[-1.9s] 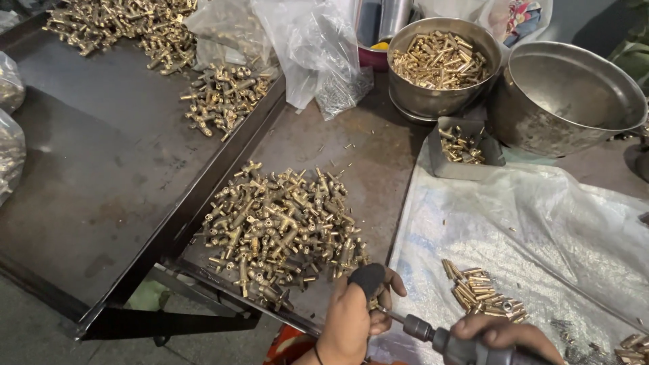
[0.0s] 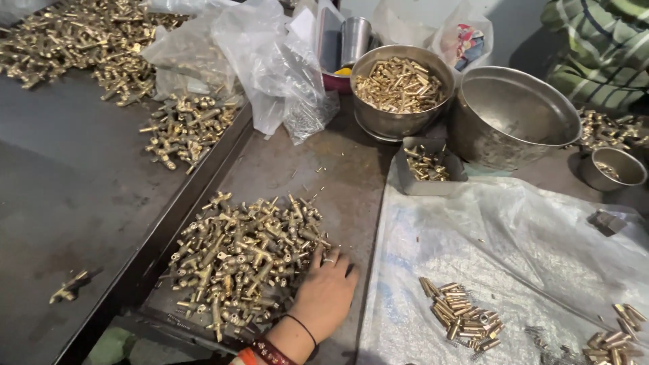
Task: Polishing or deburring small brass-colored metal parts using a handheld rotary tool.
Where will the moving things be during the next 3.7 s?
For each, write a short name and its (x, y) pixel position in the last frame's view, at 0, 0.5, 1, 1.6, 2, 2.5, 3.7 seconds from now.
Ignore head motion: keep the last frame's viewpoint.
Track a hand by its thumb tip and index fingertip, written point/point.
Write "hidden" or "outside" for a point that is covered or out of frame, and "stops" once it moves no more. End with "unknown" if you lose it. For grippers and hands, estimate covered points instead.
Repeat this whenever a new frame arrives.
gray pneumatic rotary tool: hidden hidden (440, 359) (450, 364) (460, 362) (483, 345) (458, 364)
brass valve fitting: hidden (299, 282) (352, 334) (348, 323) (348, 323) hidden (43, 280)
left hand: (346, 285)/(354, 268) (303, 265)/(309, 251) (351, 304)/(368, 327) (343, 290)/(361, 315) (349, 293)/(363, 316) (339, 305)/(364, 304) (168, 262)/(160, 226)

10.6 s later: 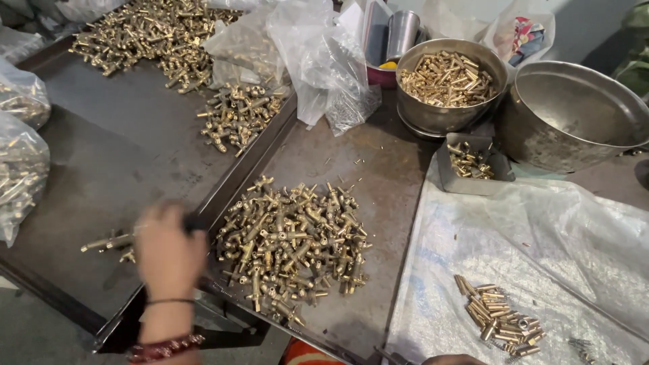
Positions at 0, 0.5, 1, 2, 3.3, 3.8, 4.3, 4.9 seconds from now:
gray pneumatic rotary tool: hidden hidden outside outside outside (484, 364) (500, 360) (509, 343)
brass valve fitting: hidden hidden (372, 326) (371, 337) (128, 228) stops
brass valve fitting: hidden hidden hidden hidden (293, 194) (368, 317) (371, 315) (364, 316)
left hand: (201, 233)/(190, 207) (250, 232)/(253, 217) (374, 298)/(384, 314) (377, 307)/(403, 313) (282, 198)/(290, 183) (367, 288)/(388, 312) (363, 282)/(385, 306) (355, 281)/(381, 289)

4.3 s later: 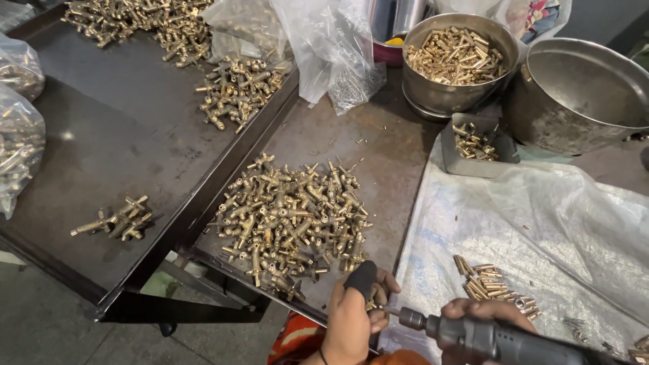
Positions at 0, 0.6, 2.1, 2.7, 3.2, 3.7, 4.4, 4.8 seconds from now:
gray pneumatic rotary tool: (502, 344) (511, 327) (511, 325) (507, 315) (444, 238) stops
brass valve fitting: (373, 298) (366, 299) hidden hidden (357, 262) (343, 271) (175, 190) (84, 179)
left hand: (366, 266)/(388, 290) (358, 265)/(384, 273) (367, 293)/(393, 271) (365, 288)/(388, 274) (342, 280)/(359, 264) (354, 281)/(365, 264) (188, 206)/(184, 182) (249, 239)/(244, 204)
right hand: (499, 344)/(475, 312) (496, 328)/(473, 294) (497, 326)/(474, 292) (485, 320)/(467, 281) (421, 239)/(415, 219) (428, 241)/(415, 218) (423, 244)/(412, 218) (422, 248)/(411, 222)

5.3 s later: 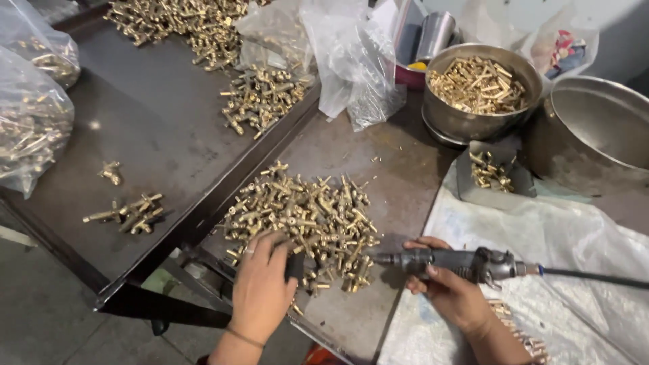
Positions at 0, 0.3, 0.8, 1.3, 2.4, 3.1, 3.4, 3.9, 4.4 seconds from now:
brass valve fitting: hidden (331, 261) (349, 254) (347, 255) (345, 259) (353, 260) (354, 256) (359, 271) (166, 168)
left hand: (291, 277)/(285, 244) (324, 252)/(327, 243) (337, 238)/(356, 245) (342, 231)/(355, 242) (343, 236)/(360, 245) (348, 241)/(361, 248) (344, 236)/(360, 243) (350, 252)/(360, 237) (183, 179)/(172, 161)
right hand: (429, 268)/(417, 241) (431, 275)/(419, 248) (451, 266)/(429, 239) (436, 270)/(421, 245) (426, 283)/(418, 250) (425, 284)/(418, 253) (437, 263)/(426, 246) (431, 261)/(417, 245) (429, 267)/(417, 243)

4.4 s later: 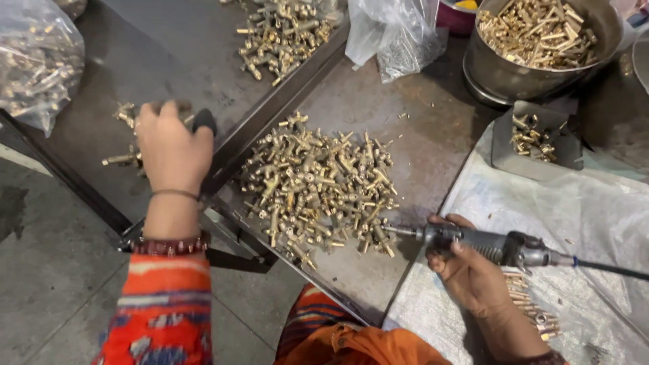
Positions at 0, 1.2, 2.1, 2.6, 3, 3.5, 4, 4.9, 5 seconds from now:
gray pneumatic rotary tool: (481, 244) (493, 242) (498, 266) (507, 278) (500, 303) (501, 298) (518, 267) (509, 261) (507, 261)
brass valve fitting: (186, 115) (187, 129) stops
brass valve fitting: hidden (362, 209) (367, 218) (373, 217) (383, 214) (380, 216) (375, 213) (379, 203) (379, 203)
left hand: (204, 128)/(192, 108) (354, 175)/(373, 193) (364, 185)/(382, 208) (369, 189)/(389, 205) (382, 190)/(401, 206) (380, 195)/(397, 209) (379, 185)/(395, 203) (368, 193)/(386, 188) (367, 194)/(385, 188)
right hand: (457, 245)/(447, 218) (435, 250)/(444, 202) (449, 271)/(456, 225) (445, 281)/(456, 232) (434, 292)/(441, 257) (432, 294)/(441, 263) (465, 275)/(472, 227) (452, 262)/(460, 222) (451, 261)/(459, 221)

